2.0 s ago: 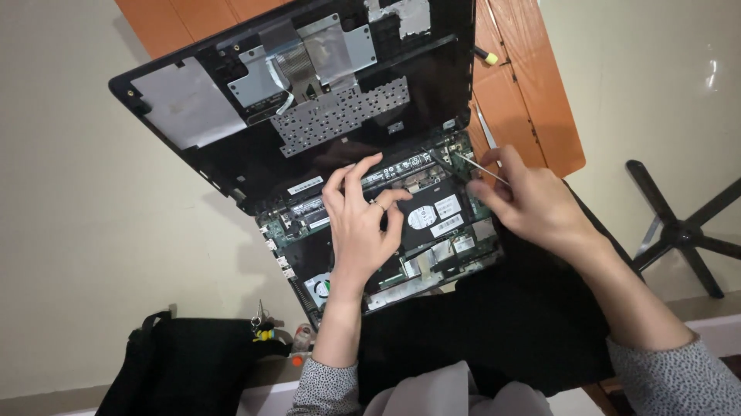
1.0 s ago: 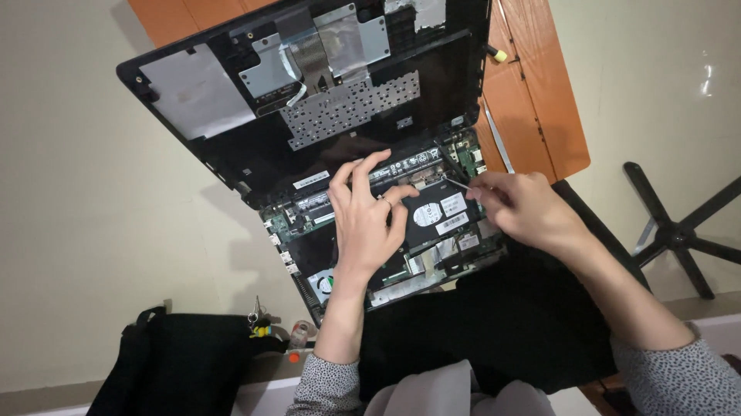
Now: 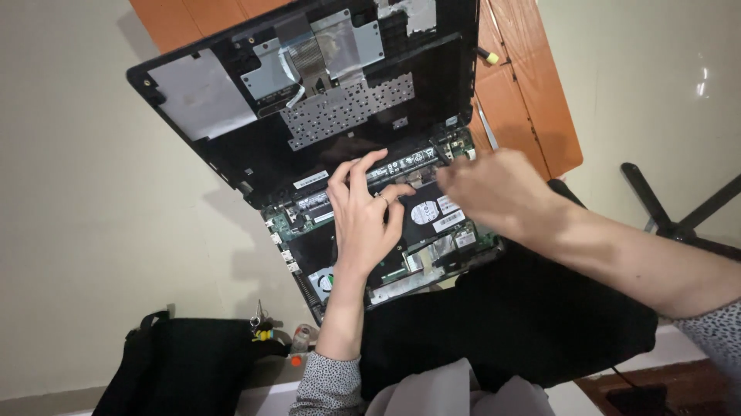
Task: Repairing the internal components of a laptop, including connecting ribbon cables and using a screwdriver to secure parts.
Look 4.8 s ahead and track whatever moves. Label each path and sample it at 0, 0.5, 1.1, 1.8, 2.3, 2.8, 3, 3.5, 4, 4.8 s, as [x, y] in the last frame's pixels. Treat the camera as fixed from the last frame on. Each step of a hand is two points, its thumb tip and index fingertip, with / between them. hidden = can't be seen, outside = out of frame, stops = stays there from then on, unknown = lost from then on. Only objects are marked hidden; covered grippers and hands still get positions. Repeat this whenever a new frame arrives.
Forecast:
thin silver screwdriver with purple handle: [478, 152] [508, 121] [481, 120] [502, 131] stops
black screwdriver with blue cap: [442, 156] hidden hidden hidden hidden hidden hidden [470, 172] [506, 175] [494, 175]
left hand: [391, 198]/[410, 197] [389, 203]/[407, 197] [387, 198]/[404, 188] [385, 192]/[400, 182] [383, 192]/[399, 181] [385, 194]/[399, 182] [387, 193]/[403, 183] [388, 196]/[404, 186] [395, 196]/[414, 194] [392, 193]/[410, 191]
right hand: [476, 177]/[467, 180] [487, 137]/[488, 111] [465, 149]/[460, 133] [474, 166]/[472, 135] [472, 169]/[472, 137] [466, 170]/[471, 148] [457, 185]/[469, 171] [473, 179]/[475, 166] [477, 174]/[474, 164] [474, 175]/[469, 159]

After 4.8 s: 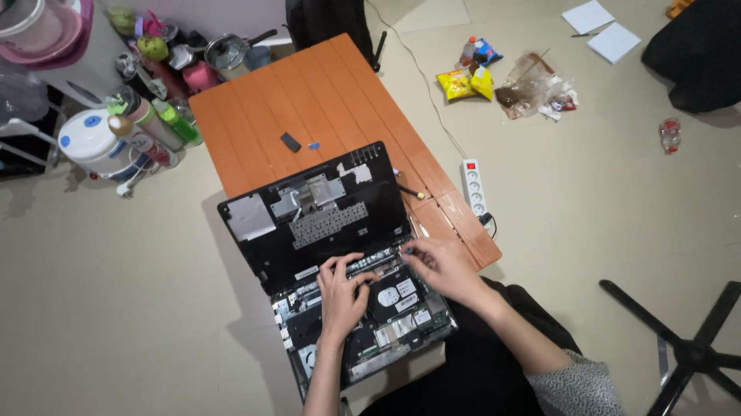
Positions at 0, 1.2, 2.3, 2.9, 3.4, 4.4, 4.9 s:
black screwdriver with blue cap: [406, 252] [416, 267] [419, 264] [420, 266] [430, 256] [415, 263] [416, 264]
right hand: [407, 261]/[403, 252] [414, 274]/[412, 271] [417, 273]/[414, 268] [416, 275]/[413, 270] [421, 264]/[419, 259] [415, 272]/[411, 264] [415, 273]/[410, 264]

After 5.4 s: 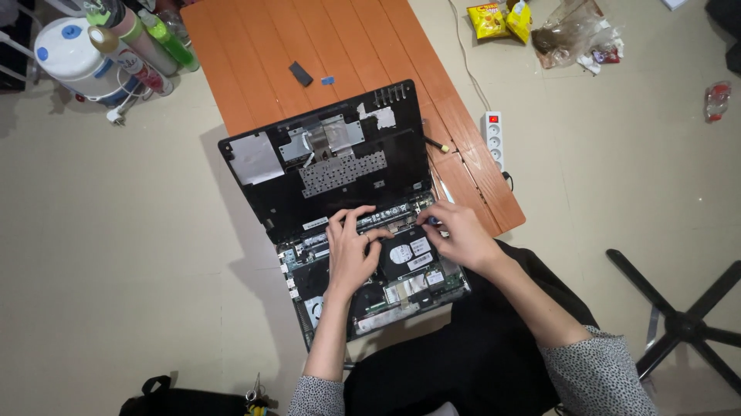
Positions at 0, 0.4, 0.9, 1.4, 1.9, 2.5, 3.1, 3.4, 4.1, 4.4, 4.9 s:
right hand: [426, 229]/[419, 223] [421, 225]/[417, 219] [429, 223]/[415, 212] [421, 220]/[416, 211] [441, 227]/[418, 224] [433, 216]/[429, 215] [421, 222]/[417, 222] [435, 217]/[434, 214] [436, 218]/[433, 213] [432, 218]/[423, 216] [425, 220]/[428, 215]

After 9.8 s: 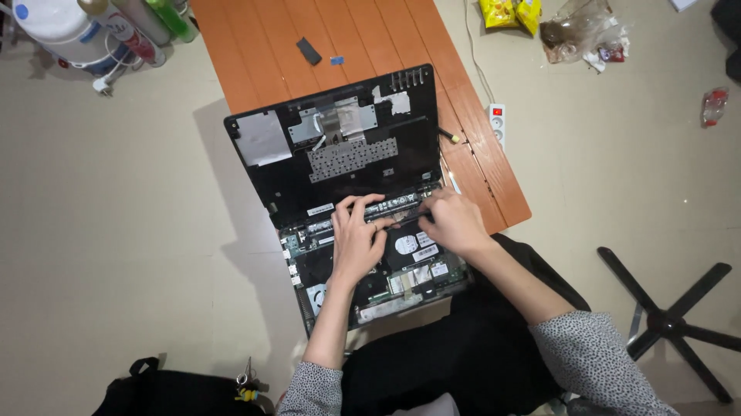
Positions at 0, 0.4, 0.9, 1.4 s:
black screwdriver with blue cap: [420, 211] [414, 210] [418, 213] [482, 166]
right hand: [423, 221]/[426, 215] [421, 220]/[425, 215] [420, 216]/[427, 211] [474, 178]/[479, 179]

